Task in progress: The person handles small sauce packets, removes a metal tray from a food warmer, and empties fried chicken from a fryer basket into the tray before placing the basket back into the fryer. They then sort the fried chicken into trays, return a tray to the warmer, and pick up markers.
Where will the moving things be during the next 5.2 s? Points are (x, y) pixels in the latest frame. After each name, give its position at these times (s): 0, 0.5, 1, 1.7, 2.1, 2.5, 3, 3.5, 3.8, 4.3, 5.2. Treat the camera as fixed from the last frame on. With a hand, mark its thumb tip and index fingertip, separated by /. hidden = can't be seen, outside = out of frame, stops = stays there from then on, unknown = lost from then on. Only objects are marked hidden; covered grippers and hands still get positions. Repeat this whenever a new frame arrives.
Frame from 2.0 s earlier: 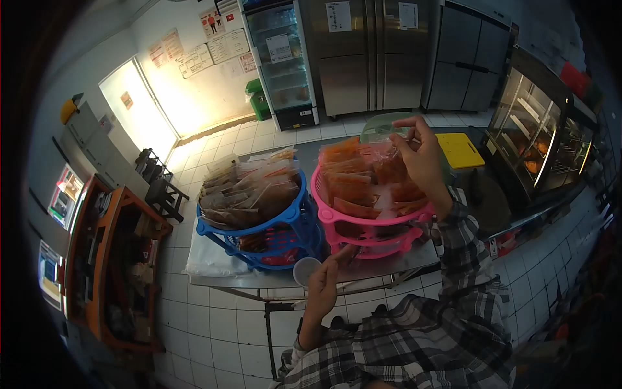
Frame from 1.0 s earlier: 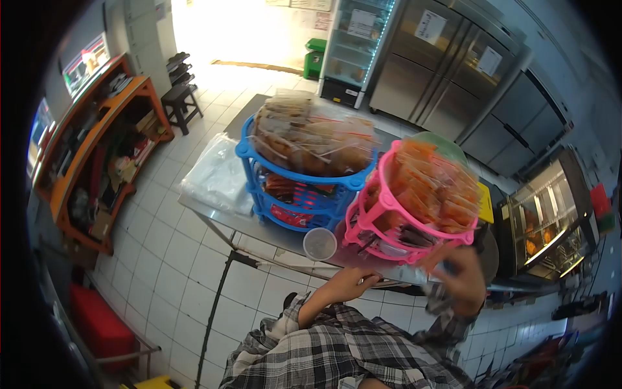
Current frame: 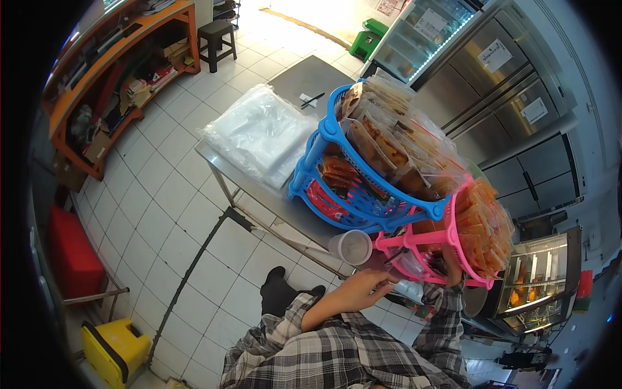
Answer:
small clear packet of orange-brown sauce: hidden hidden hidden (426, 288) (423, 300) (418, 300) (426, 299) (424, 299) (424, 301) (423, 297) (439, 293)
left hand: (391, 288)/(395, 281) (392, 291)/(397, 285) (386, 295)/(393, 287) (411, 288)/(417, 279) (411, 293)/(411, 287) (412, 300)/(410, 291) (423, 294)/(421, 275) (421, 301)/(416, 296) (423, 301)/(417, 297) (419, 296)/(415, 296) (436, 291)/(432, 289)
right hand: (444, 246)/(448, 241) (449, 239)/(454, 233) (453, 241)/(462, 233) (442, 298)/(440, 292) (440, 309)/(439, 302) (437, 314)/(446, 302) (434, 313)/(445, 298) (420, 304)/(436, 295) (421, 303)/(439, 296) (418, 305)/(435, 292) (443, 299)/(452, 285)

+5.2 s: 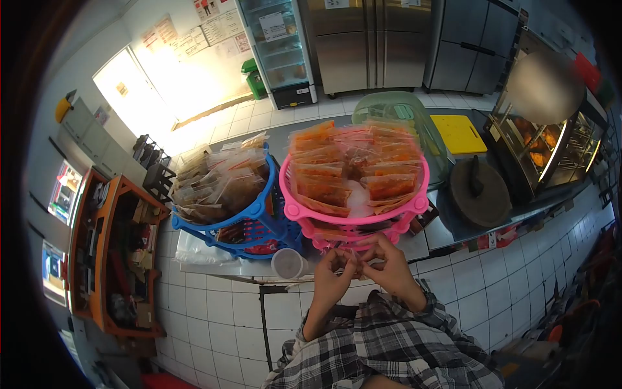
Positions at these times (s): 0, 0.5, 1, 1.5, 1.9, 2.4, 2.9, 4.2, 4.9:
small clear packet of orange-brown sauce: (356, 261) (334, 263) (325, 278) (315, 286) (322, 281) (314, 286) (311, 287) (315, 291) (316, 294)
left hand: (355, 259)/(352, 259) (339, 270)/(337, 266) (323, 286)/(325, 286) (308, 295)/(311, 295) (311, 290)/(314, 291) (308, 292)/(312, 291) (308, 297)/(305, 300) (312, 299)/(310, 296) (314, 303)/(313, 298)
right hand: (361, 264)/(362, 245) (341, 271)/(339, 252) (328, 288)/(321, 270) (318, 291)/(316, 277) (325, 288)/(326, 272) (316, 292)/(314, 280) (316, 293)/(315, 280) (314, 299)/(314, 282) (316, 302)/(314, 285)

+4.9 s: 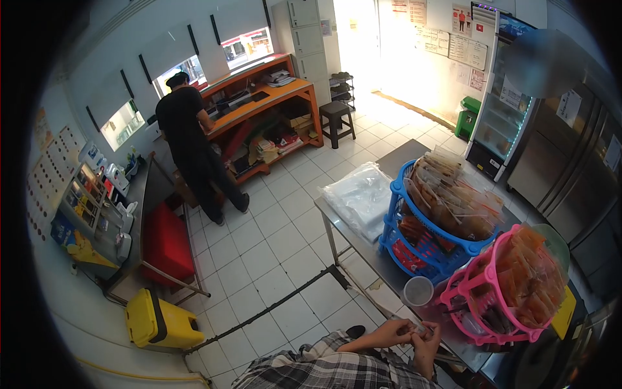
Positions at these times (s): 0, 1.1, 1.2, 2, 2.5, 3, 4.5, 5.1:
small clear packet of orange-brown sauce: (419, 331) (429, 324) (431, 325) (459, 338) (451, 332) (432, 324) (434, 319) (439, 315)
left hand: (413, 335)/(412, 331) (423, 322)/(431, 313) (425, 322)/(435, 314) (447, 295)/(466, 292) (433, 277)/(463, 280) (412, 269)/(448, 275) (419, 273)/(453, 278) (423, 272)/(459, 277)
right hand: (413, 335)/(424, 323) (427, 330)/(440, 320) (428, 336)/(447, 318) (446, 347)/(465, 329) (435, 344)/(452, 321) (417, 336)/(429, 311) (423, 336)/(430, 308) (431, 333)/(438, 308)

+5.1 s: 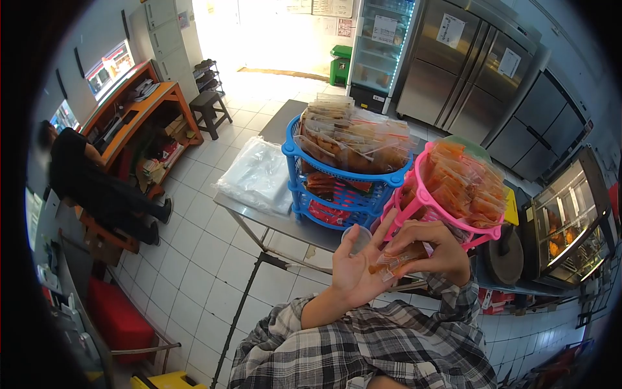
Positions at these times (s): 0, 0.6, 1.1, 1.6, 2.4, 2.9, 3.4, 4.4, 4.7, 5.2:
small clear packet of orange-brown sauce: (399, 259) (419, 245) (501, 238) (473, 243) (418, 250) (423, 260) (426, 257) (420, 262) stops
left hand: (358, 224)/(398, 213) (365, 219)/(404, 209) (434, 219)/(505, 243) unknown
right hand: (401, 279)/(394, 252) (428, 268)/(422, 227) (516, 246)/(501, 211) (488, 226)/(476, 204) (448, 261)/(425, 221) (438, 262)/(445, 247) (437, 263)/(450, 250) (432, 263)/(441, 250) stops

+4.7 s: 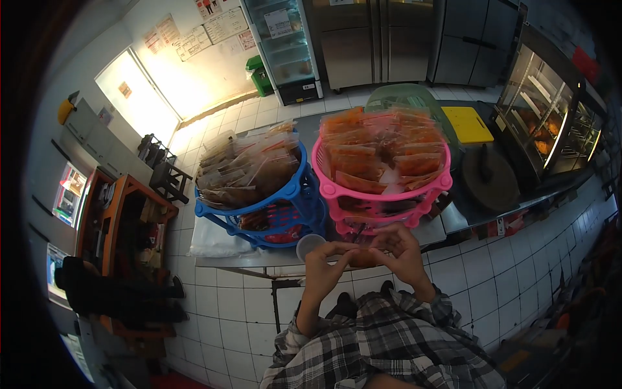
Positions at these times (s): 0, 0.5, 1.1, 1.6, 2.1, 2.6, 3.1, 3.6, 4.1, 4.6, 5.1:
small clear packet of orange-brown sauce: (362, 255) (365, 257) (369, 217) hidden hidden hidden hidden hidden hidden hidden hidden
translucent plastic cup: (311, 248) (311, 248) (311, 248) (311, 248) (312, 252) (434, 283) (519, 292) (569, 242) (568, 227) (571, 251) (573, 301)
sliding glass door of the food warmer: (536, 105) (536, 105) (536, 105) (536, 105) (536, 105) (536, 105) (536, 105) (536, 105) (552, 132) hidden hidden
left hand: (353, 253)/(353, 247) (359, 256)/(357, 253) (325, 251)/(325, 243) (312, 273)/(288, 258) (330, 259)/(311, 246) (449, 300)/(443, 279) (515, 309)/(513, 291) (565, 258)/(564, 240) (568, 233)/(560, 225) (568, 245)/(562, 261) (572, 289)/(565, 311)
right hand: (373, 252)/(378, 232) (372, 255)/(373, 237) (367, 217)/(371, 217) (357, 197)/(362, 185) (377, 255)/(381, 239) outside (449, 369)/(448, 368) (545, 279)/(543, 278) (566, 140)/(572, 131) (562, 183)/(564, 172) (554, 267)/(551, 266)

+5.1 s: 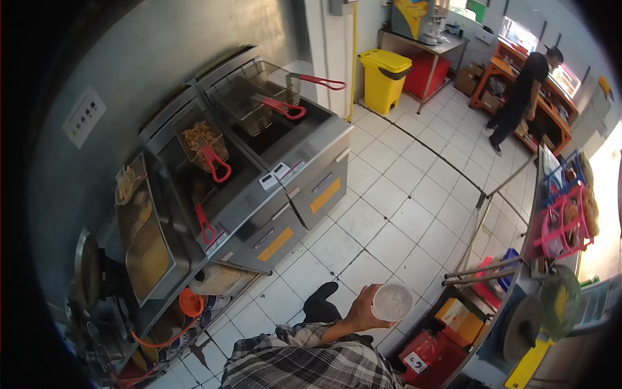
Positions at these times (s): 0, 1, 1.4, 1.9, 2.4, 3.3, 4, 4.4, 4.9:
translucent plastic cup: (391, 303) (323, 220) (450, 317) outside (513, 374) (500, 378) (506, 378) (539, 383) hidden
left hand: (394, 322)/(387, 287) (331, 244)/(323, 210) (431, 326)/(447, 299) outside/(474, 380) (488, 378)/(498, 368) (479, 380)/(496, 369) (487, 381)/(501, 369) (516, 387)/(534, 373) unknown
right hand: (441, 326)/(452, 319) (423, 359)/(424, 356) unknown

